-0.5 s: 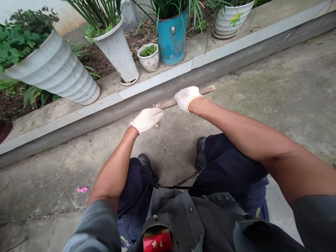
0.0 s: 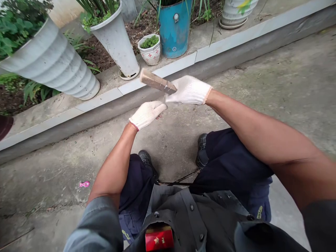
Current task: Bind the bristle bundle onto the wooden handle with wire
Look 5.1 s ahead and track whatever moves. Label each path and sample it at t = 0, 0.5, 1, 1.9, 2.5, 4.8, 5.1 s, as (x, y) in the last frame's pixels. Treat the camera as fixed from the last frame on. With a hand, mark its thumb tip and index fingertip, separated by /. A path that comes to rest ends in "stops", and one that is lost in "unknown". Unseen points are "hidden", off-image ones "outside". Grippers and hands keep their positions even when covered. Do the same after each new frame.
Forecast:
long wooden handle wrapped with wire: (171, 88) (174, 94) (176, 98) (174, 101) (171, 99) hidden (171, 106)
left hand: (165, 107)/(165, 113) (166, 112)/(165, 118) (164, 110)/(166, 114) (161, 110)/(163, 114) (163, 109)/(163, 113) (160, 115)/(160, 120) (162, 111)/(161, 117)

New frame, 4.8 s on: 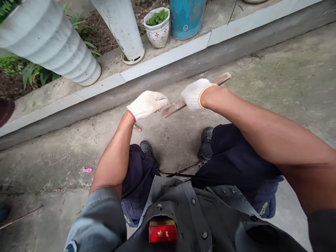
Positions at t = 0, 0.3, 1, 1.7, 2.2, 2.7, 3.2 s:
long wooden handle wrapped with wire: hidden (178, 93) (179, 113) (180, 69) (177, 105) (178, 72) (179, 102)

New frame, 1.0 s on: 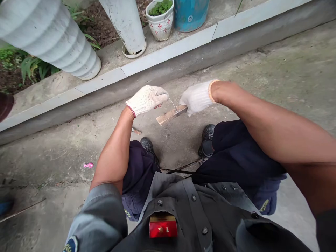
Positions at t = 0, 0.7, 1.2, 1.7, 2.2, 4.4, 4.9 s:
long wooden handle wrapped with wire: (181, 109) (184, 62) (180, 100) (182, 65) (181, 98) (159, 96) (142, 76)
right hand: (184, 107)/(191, 107) (180, 70)/(185, 68) (182, 107)/(187, 104) (181, 73)/(186, 70) (178, 90)/(186, 91) (145, 84)/(151, 96) (133, 93)/(148, 91)

